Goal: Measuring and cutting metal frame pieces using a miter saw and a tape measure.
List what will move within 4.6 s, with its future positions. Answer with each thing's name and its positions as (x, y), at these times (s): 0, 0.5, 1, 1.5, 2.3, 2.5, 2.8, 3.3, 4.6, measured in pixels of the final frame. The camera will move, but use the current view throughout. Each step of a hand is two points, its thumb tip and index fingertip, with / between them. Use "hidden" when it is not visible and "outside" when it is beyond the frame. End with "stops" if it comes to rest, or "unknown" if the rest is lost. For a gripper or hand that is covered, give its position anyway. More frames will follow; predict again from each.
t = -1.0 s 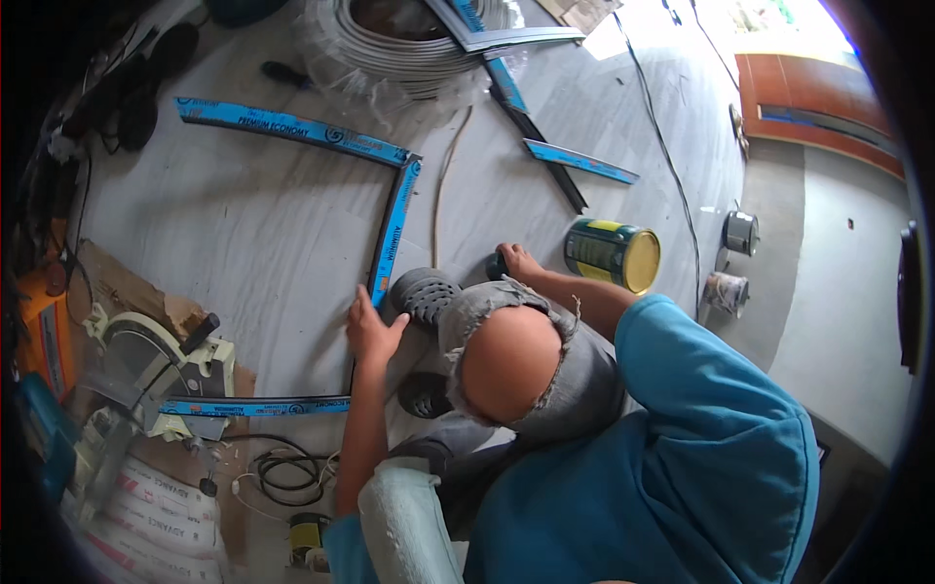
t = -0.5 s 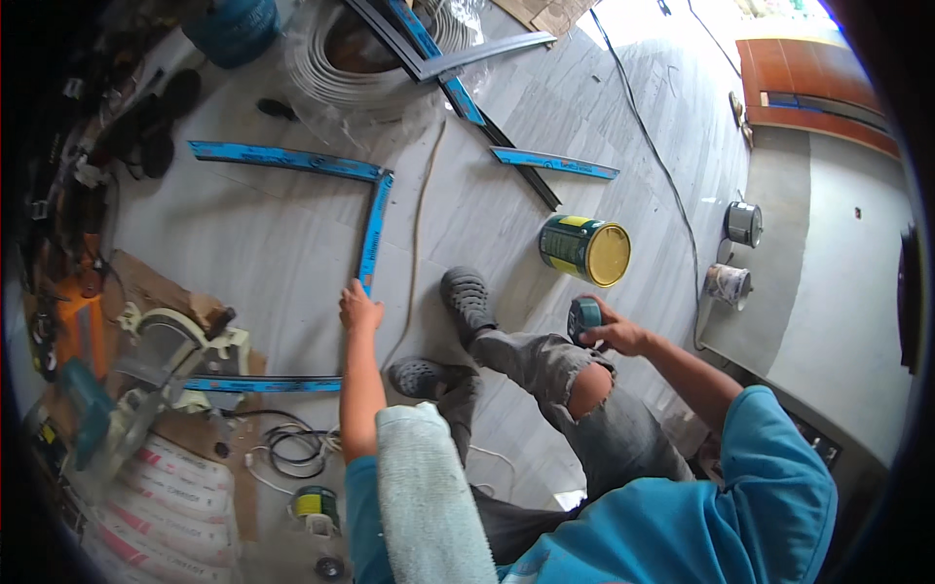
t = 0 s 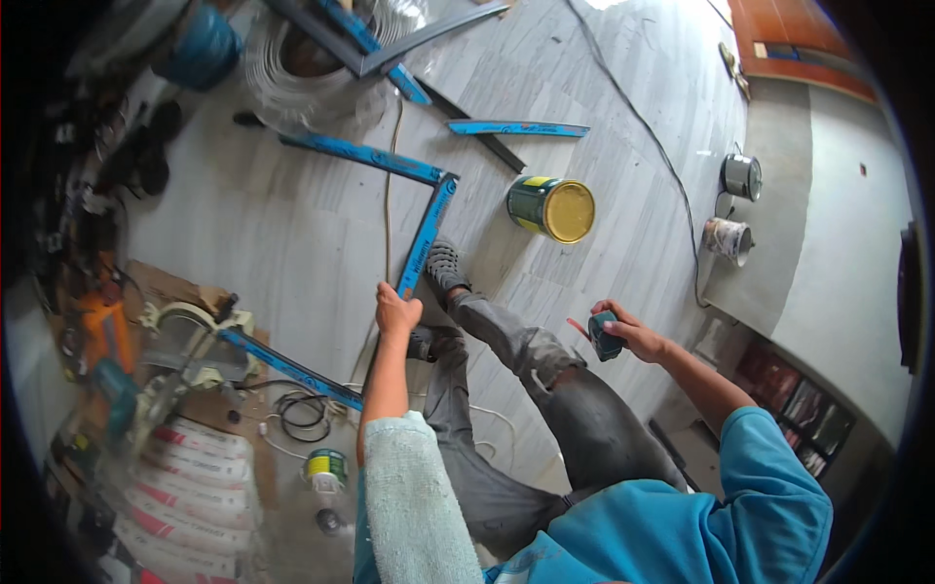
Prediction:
U-shaped black metal frame with blue film: (409, 280) (547, 399) (649, 445) (687, 472) (708, 441) (706, 429) (705, 415) (707, 413) (703, 428)
dark teal tape measure: (605, 336) (627, 498) (614, 509) (610, 520) (675, 508) (669, 508) (670, 495) (675, 495) (662, 503)
left hand: (413, 295)/(391, 287) (526, 452)/(499, 448) (635, 463)/(630, 452) (689, 475)/(693, 466) (722, 433)/(729, 426) (725, 420)/(730, 411) (727, 405)/(731, 396) (731, 403)/(734, 395) (709, 434)/(706, 422)
right hand: (608, 333)/(596, 312) (640, 499)/(630, 465) (634, 501)/(621, 491) (625, 515)/(607, 514) (678, 508)/(670, 500) (675, 507)/(666, 499) (676, 495)/(662, 492) (679, 495)/(671, 489) (668, 496)/(663, 493)

